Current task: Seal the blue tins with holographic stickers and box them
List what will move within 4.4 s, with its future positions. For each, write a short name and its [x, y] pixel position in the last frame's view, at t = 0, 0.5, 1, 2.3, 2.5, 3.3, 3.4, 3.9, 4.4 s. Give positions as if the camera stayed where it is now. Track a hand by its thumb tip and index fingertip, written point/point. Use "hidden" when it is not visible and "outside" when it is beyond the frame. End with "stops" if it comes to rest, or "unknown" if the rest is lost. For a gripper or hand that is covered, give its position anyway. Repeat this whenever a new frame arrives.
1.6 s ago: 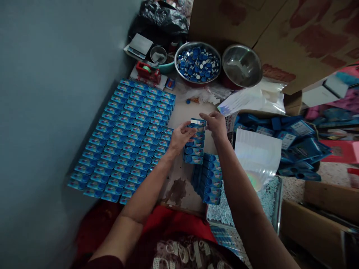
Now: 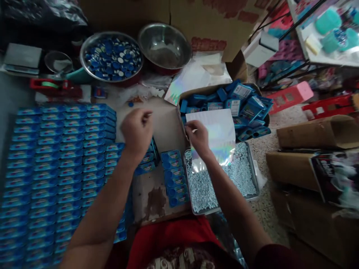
holographic sticker sheet: [213, 139] [206, 143] [204, 141] [207, 142] [208, 138] stops
holographic sticker strip: hidden hidden hidden [225, 133] [217, 137] [136, 142] [136, 141] [137, 141] [133, 143]
holographic sticker strip: hidden hidden hidden hidden hidden hidden [151, 151] [153, 152] [140, 152]
right hand: [186, 129]/[186, 126] [222, 115]/[219, 110] [219, 124]/[216, 118] [235, 135]/[235, 139] [226, 135]/[227, 139] [143, 137]/[147, 140] [143, 137]/[147, 140] [143, 139]/[152, 138] [128, 127]/[146, 131]

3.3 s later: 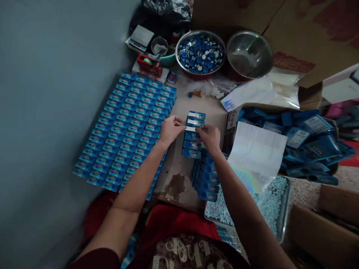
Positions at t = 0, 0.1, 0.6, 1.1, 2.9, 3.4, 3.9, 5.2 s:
holographic sticker sheet: [256, 155] [256, 155] [256, 155] [256, 155] [250, 159] [246, 158] [250, 156] [254, 155]
holographic sticker strip: hidden [197, 142] [199, 144] [197, 140] [190, 138] stops
holographic sticker strip: hidden hidden hidden hidden hidden hidden [298, 162] [186, 145]
left hand: [186, 127]/[182, 123] [186, 127]/[182, 123] [189, 128]/[182, 126] [192, 134]/[191, 137] [278, 134]/[278, 133] [271, 135]/[270, 137] [283, 135]/[281, 133] [183, 141]/[179, 144]
right hand: [197, 128]/[198, 131] [197, 128]/[198, 131] [196, 129]/[204, 132] [201, 115]/[209, 125] [288, 147]/[284, 141] [276, 143]/[271, 137] [293, 168]/[294, 171] [195, 142]/[197, 147]

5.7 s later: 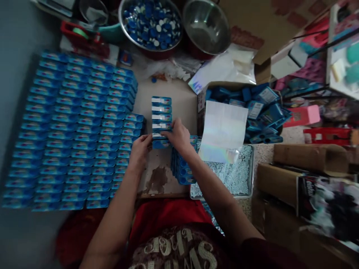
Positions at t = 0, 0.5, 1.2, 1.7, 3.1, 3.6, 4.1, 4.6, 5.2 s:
holographic sticker sheet: [223, 132] [223, 133] [236, 130] [241, 125] [241, 132] [232, 126] [221, 121] stops
left hand: [157, 134]/[150, 137] [193, 124]/[192, 115] [209, 121]/[203, 110] [221, 122]/[216, 117] [245, 117]/[238, 115] [221, 99]/[211, 96] [206, 95]/[208, 90] [206, 96]/[207, 89] [209, 95]/[209, 87]
right hand: [162, 131]/[168, 126] [241, 125]/[245, 124] [251, 125]/[249, 123] [253, 131]/[252, 121] unknown

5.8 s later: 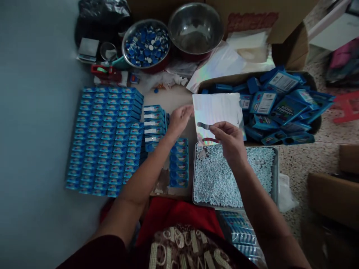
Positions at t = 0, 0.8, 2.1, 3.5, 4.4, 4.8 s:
holographic sticker strip: [204, 126] [148, 152] [144, 127] stops
holographic sticker strip: hidden hidden [160, 161] [169, 148] [171, 144] [171, 142]
left hand: [195, 104]/[194, 107] [145, 148]/[144, 151] [144, 149]/[143, 150] unknown
right hand: [210, 126]/[211, 129] [156, 148]/[159, 151] [163, 140]/[168, 142] [176, 148]/[184, 141] [177, 143]/[184, 138] [180, 140]/[184, 137]

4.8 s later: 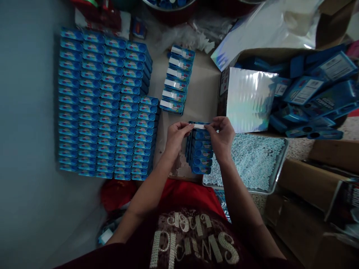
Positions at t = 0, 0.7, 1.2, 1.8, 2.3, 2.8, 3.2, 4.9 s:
holographic sticker sheet: [251, 100] [251, 100] [246, 107] [244, 106] [241, 106] [244, 104] [252, 100] [252, 100]
holographic sticker strip: hidden hidden hidden hidden hidden [246, 91] [268, 115] [202, 135]
right hand: [208, 125]/[213, 122] [209, 127]/[213, 121] [248, 82]/[248, 70] [234, 92]/[230, 83] [237, 83]/[234, 71] [248, 88]/[248, 91] [271, 119]/[266, 122] [217, 128]/[225, 136]

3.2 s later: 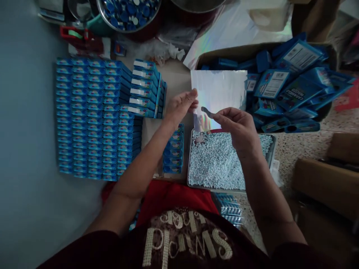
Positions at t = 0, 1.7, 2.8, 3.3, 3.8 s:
holographic sticker strip: [206, 112] [170, 136] stops
holographic sticker strip: hidden [175, 149] [165, 145] [168, 144] [169, 145]
left hand: [199, 90]/[197, 99] [160, 133]/[156, 134] [166, 143]/[161, 146] [168, 143]/[163, 146] [198, 87]/[191, 80]
right hand: [213, 115]/[216, 119] [178, 128]/[190, 135] [179, 144]/[180, 143] [177, 143]/[183, 139] [210, 122]/[213, 120]

